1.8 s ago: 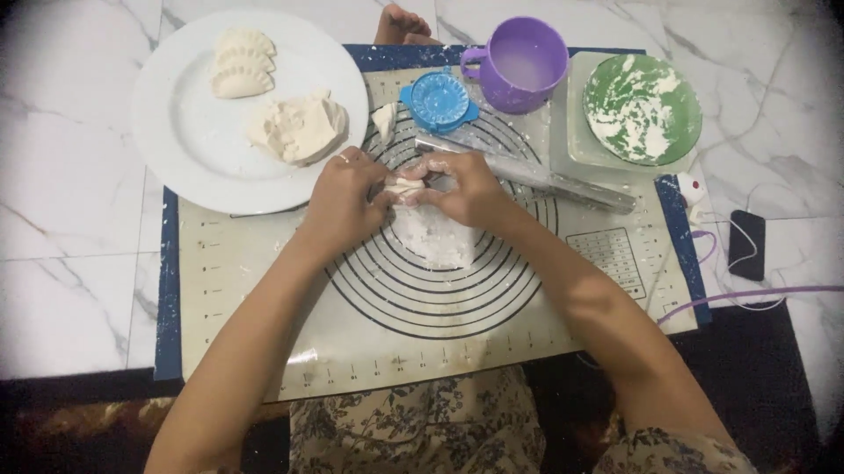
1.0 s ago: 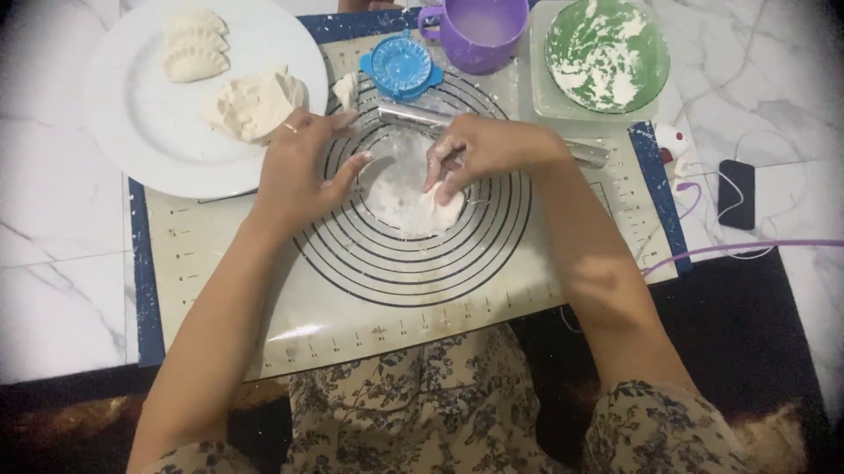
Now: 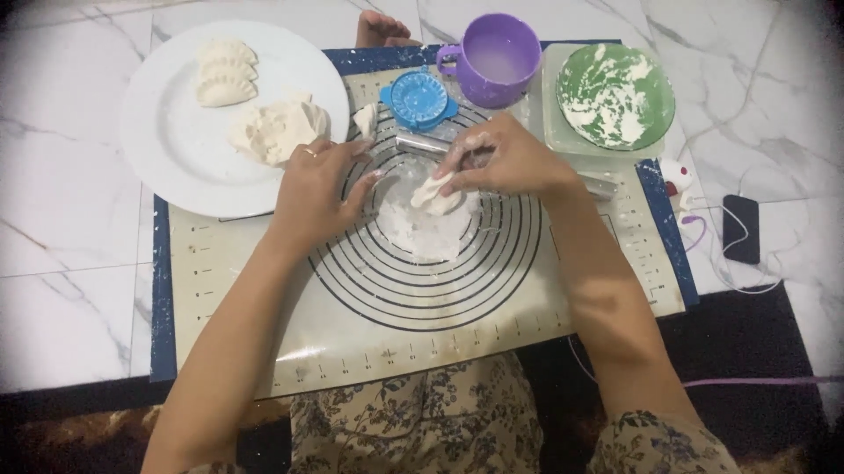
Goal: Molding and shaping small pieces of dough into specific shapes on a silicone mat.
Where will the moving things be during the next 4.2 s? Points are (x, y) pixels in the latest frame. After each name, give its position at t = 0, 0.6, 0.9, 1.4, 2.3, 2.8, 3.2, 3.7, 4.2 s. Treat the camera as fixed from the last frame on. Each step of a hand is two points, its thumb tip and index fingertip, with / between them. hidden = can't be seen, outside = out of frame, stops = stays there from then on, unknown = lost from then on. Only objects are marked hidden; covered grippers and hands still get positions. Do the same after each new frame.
small white dough piece: (435, 195) (400, 179) (398, 164) (389, 181) (391, 184) (388, 187) (390, 189) (391, 183) (392, 175)
left hand: (380, 170)/(366, 147) (373, 167)/(362, 143) (373, 171)/(365, 145) (389, 198)/(375, 156) (394, 205)/(381, 161) (393, 213)/(379, 165) (388, 204)/(379, 177) (385, 185)/(375, 175) (375, 179)/(372, 168)
right hand: (443, 194)/(440, 175) (414, 183)/(411, 169) (409, 167)/(407, 154) (401, 202)/(396, 175) (400, 210)/(400, 164) (395, 209)/(393, 159) (393, 203)/(390, 173) (393, 188)/(391, 171) (397, 178)/(392, 164)

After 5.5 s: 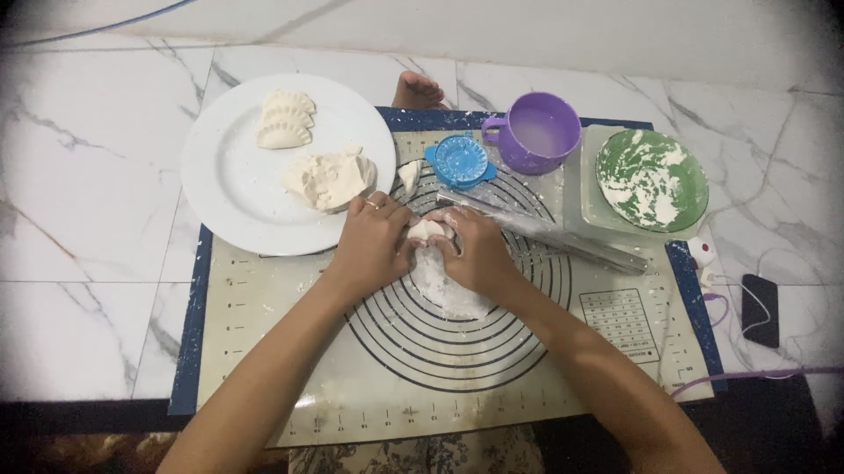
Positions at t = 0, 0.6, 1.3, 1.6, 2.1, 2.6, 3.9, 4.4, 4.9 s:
small white dough piece: (429, 232) (427, 228) (430, 241) (428, 241) (429, 241) (429, 233) (461, 197) (453, 213) (461, 204)
left hand: (422, 240)/(413, 222) (419, 233)/(413, 226) (418, 238)/(413, 218) (419, 267)/(419, 208) (437, 267)/(421, 209) (429, 249)/(419, 217) (408, 214)/(392, 176) stops
right hand: (426, 239)/(426, 221) (433, 226)/(429, 220) (445, 266)/(437, 223) (432, 266)/(430, 225) (441, 255)/(429, 224) (434, 248)/(428, 222) (461, 202)/(472, 186) (459, 221)/(465, 203) (469, 205)/(472, 194)

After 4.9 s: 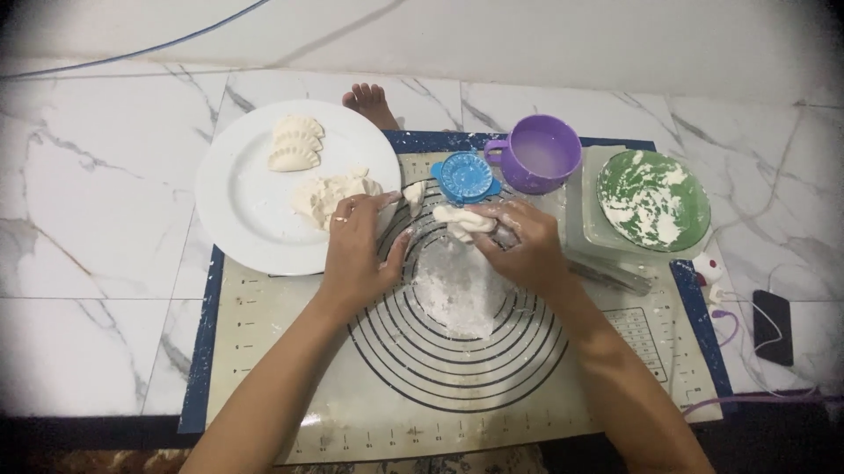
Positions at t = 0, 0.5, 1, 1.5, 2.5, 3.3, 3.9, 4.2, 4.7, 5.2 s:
small white dough piece: (463, 221) (430, 246) (429, 253) (428, 259) (431, 251) (430, 245) (427, 249) stops
left hand: (411, 230)/(396, 198) (423, 250)/(420, 224) (422, 266)/(420, 227) (422, 278)/(420, 236) (414, 260)/(411, 239) (414, 249)/(411, 242) (413, 259)/(412, 243) (419, 277)/(414, 242) (415, 271)/(415, 244) (415, 261)/(413, 244)
right hand: (471, 222)/(474, 211) (446, 249)/(438, 234) (443, 266)/(435, 244) (440, 281)/(432, 242) (433, 264)/(426, 242) (435, 249)/(430, 239) (442, 265)/(433, 243) (435, 275)/(436, 245) (426, 275)/(428, 251) (426, 260)/(429, 248)

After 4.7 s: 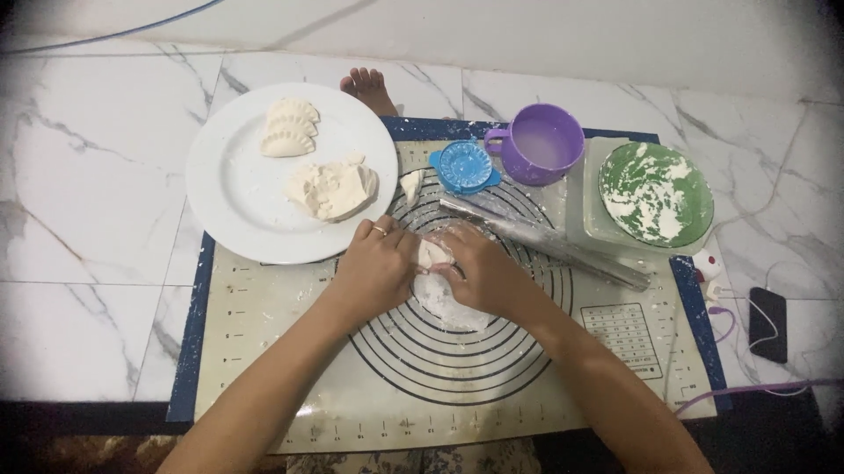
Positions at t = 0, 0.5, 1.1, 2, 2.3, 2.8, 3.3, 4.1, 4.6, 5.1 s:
small white dough piece: (433, 253) (431, 248) (428, 242) (438, 231) (436, 235) (438, 243) (438, 242) (438, 230) stops
left hand: (416, 265)/(416, 237) (416, 255)/(414, 238) (414, 246)/(414, 241) (435, 244)/(427, 228) (429, 249)/(418, 238) (437, 250)/(431, 249) (427, 243)/(433, 250) (434, 251)/(424, 220) (442, 261)/(425, 228) (441, 255)/(437, 245)
right hand: (428, 269)/(430, 245) (428, 254)/(431, 242) (433, 243)/(434, 237) (439, 235)/(448, 205) (443, 238)/(445, 218) (446, 235)/(441, 216) (457, 230)/(443, 224) (434, 250)/(437, 217) (446, 225)/(448, 215) (443, 225)/(444, 224)

